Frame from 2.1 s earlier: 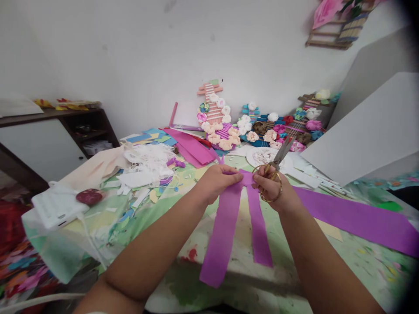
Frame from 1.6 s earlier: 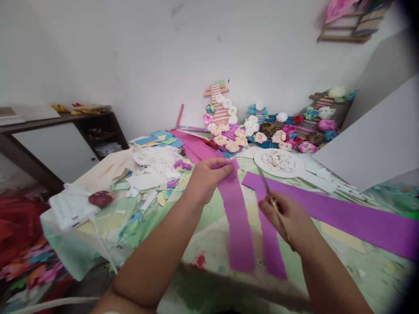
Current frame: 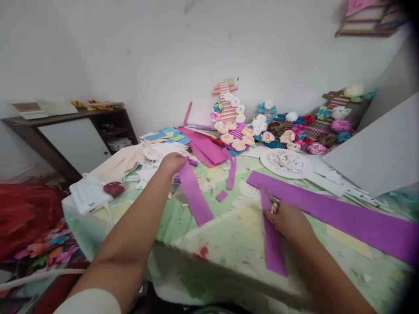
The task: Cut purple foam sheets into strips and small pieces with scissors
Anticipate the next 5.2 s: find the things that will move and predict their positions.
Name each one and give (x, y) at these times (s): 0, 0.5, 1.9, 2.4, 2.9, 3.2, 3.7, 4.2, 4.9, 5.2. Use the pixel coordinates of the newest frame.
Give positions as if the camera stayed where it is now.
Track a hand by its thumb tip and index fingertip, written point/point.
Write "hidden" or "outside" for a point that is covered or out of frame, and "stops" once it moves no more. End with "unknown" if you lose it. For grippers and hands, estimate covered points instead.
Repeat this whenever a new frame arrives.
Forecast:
gold-handled scissors: (273, 203) (287, 194) (294, 221) stops
narrow purple foam strip: (273, 238) (267, 212) (272, 249) (260, 228) (250, 229) (253, 238) (257, 244) (258, 235) stops
left hand: (188, 159)/(186, 159) (274, 187)/(269, 193) (273, 199)/(281, 200) (255, 192)/(256, 192) (256, 211)/(251, 199) (253, 299)/(255, 252) (246, 277)/(251, 272) (247, 266)/(246, 259) (254, 275)/(253, 272) (256, 280)/(256, 268)
right hand: (267, 209)/(278, 217) (266, 197)/(276, 201) (278, 266)/(282, 279) (275, 248)/(289, 235) (258, 264)/(248, 257) (264, 276)/(251, 267) (264, 287)/(253, 279) (263, 264)/(257, 264) (263, 259)/(260, 264) (263, 257)/(261, 256)

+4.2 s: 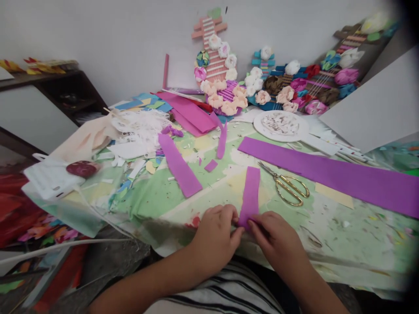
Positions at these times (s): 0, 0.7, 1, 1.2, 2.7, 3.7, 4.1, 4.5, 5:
gold-handled scissors: (285, 184) (285, 184) (285, 184) (285, 184) (285, 184) (283, 184) (292, 169) (257, 187) (256, 187)
narrow purple foam strip: (249, 199) (250, 197) (250, 197) (249, 198) (251, 215) (249, 192) (241, 186) (243, 186) (248, 192)
left hand: (237, 229)/(237, 222) (243, 236)/(243, 232) (245, 240)/(246, 229) (246, 241)/(247, 230) (254, 251)/(264, 251) (264, 170)/(259, 171) (250, 158)/(247, 161) (248, 157)/(247, 158) (250, 162)/(250, 161)
right hand: (253, 225)/(247, 225) (253, 221)/(250, 224) (253, 218)/(251, 217) (260, 218)/(260, 209) (264, 250)/(255, 239) (284, 187)/(294, 195) (288, 172)/(280, 179) (247, 192)/(249, 183) (247, 187)/(251, 191)

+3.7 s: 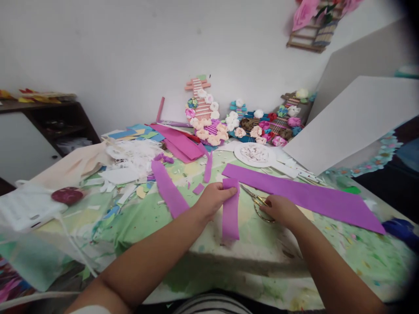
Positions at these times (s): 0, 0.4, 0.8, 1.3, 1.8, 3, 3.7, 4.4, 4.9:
gold-handled scissors: (259, 203) (263, 189) (237, 205) (237, 205) (235, 201) (239, 204) (252, 177) (253, 192) (241, 202)
narrow purple foam strip: (230, 209) (224, 205) (225, 205) (230, 209) (230, 208) (230, 213) (226, 207) (228, 188) (220, 183)
left hand: (240, 190)/(237, 192) (229, 181)/(228, 184) (227, 180)/(227, 181) (230, 184)/(230, 184) (229, 183)/(229, 184) (233, 186)/(232, 187) (223, 183)/(225, 180) (222, 189)/(229, 186) (218, 179)/(218, 178)
right hand: (260, 206)/(268, 213) (259, 192)/(255, 199) (229, 210)/(231, 203) (229, 206)/(233, 210) (228, 205)/(235, 213) (231, 206)/(239, 215) (238, 183)/(241, 185) (242, 195)/(250, 201) (236, 207)/(245, 207)

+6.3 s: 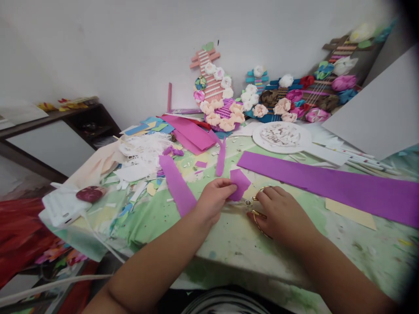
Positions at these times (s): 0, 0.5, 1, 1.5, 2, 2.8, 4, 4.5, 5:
gold-handled scissors: (251, 205) (251, 209) (250, 210) (258, 224) (267, 231) (269, 228) (271, 227) (279, 201) (282, 195)
narrow purple foam strip: (238, 185) (235, 186) (233, 186) (232, 197) (234, 204) (243, 205) (240, 210) (242, 207) (246, 205)
left hand: (239, 187)/(236, 185) (235, 186)/(232, 187) (236, 189)/(233, 190) (230, 181)/(232, 169) (245, 213)/(253, 199) (246, 202)/(250, 206) (247, 206)/(246, 209) (249, 204)/(251, 203) (251, 207)/(251, 191)
right hand: (256, 212)/(258, 207) (255, 215)/(258, 209) (253, 218)/(259, 213) (251, 233)/(257, 225) (279, 232)/(259, 242) (291, 220)/(261, 239) (285, 225)/(277, 243) (274, 196)/(276, 207) (261, 198)/(273, 196)

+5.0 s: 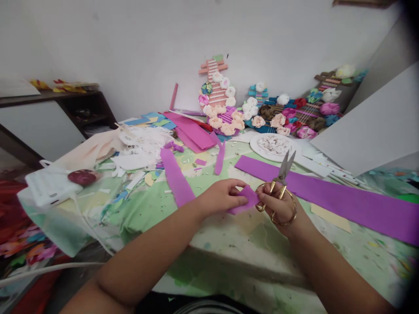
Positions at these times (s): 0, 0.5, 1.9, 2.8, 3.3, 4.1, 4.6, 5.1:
gold-handled scissors: (280, 189) (285, 188) (261, 207) stops
narrow purple foam strip: (244, 200) (236, 189) (241, 234) stops
small purple foam piece: hidden (255, 189) (246, 182) (245, 191) stops
left hand: (249, 202)/(249, 189) (247, 186)/(238, 172) (245, 180)/(244, 186) (248, 191)/(249, 202) (247, 192)/(249, 204) (248, 198)/(247, 207) stops
right hand: (258, 194)/(268, 194) (266, 189)/(273, 190) (253, 191)/(248, 187) (250, 190)/(247, 191) (250, 192)/(248, 192) (250, 195)/(252, 192) (252, 190)/(257, 182) (253, 189)/(260, 169)

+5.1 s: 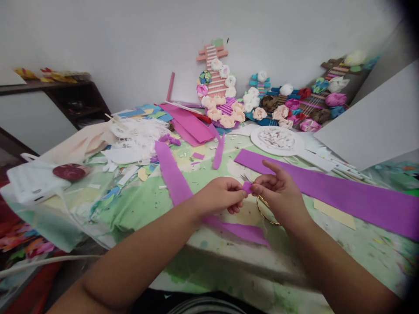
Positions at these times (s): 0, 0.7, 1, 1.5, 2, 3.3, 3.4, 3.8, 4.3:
gold-handled scissors: (263, 203) (263, 203) (263, 203) (263, 203) (261, 198) (245, 193) stops
small purple foam piece: (247, 188) (251, 203) (247, 190) (247, 185) (232, 171) (229, 165) stops
left hand: (248, 197)/(244, 201) (261, 196)/(258, 208) (253, 185)/(250, 190) (255, 186)/(252, 187) (236, 170)/(232, 168) (236, 169)/(232, 165) (237, 170)/(234, 166) stops
right hand: (254, 185)/(261, 163) (257, 195)/(270, 175) (255, 188)/(259, 192) (251, 186)/(249, 190) (262, 202)/(273, 207) (236, 200)/(239, 193) (235, 200)/(240, 193) (236, 193)/(243, 197) (237, 195)/(248, 199)

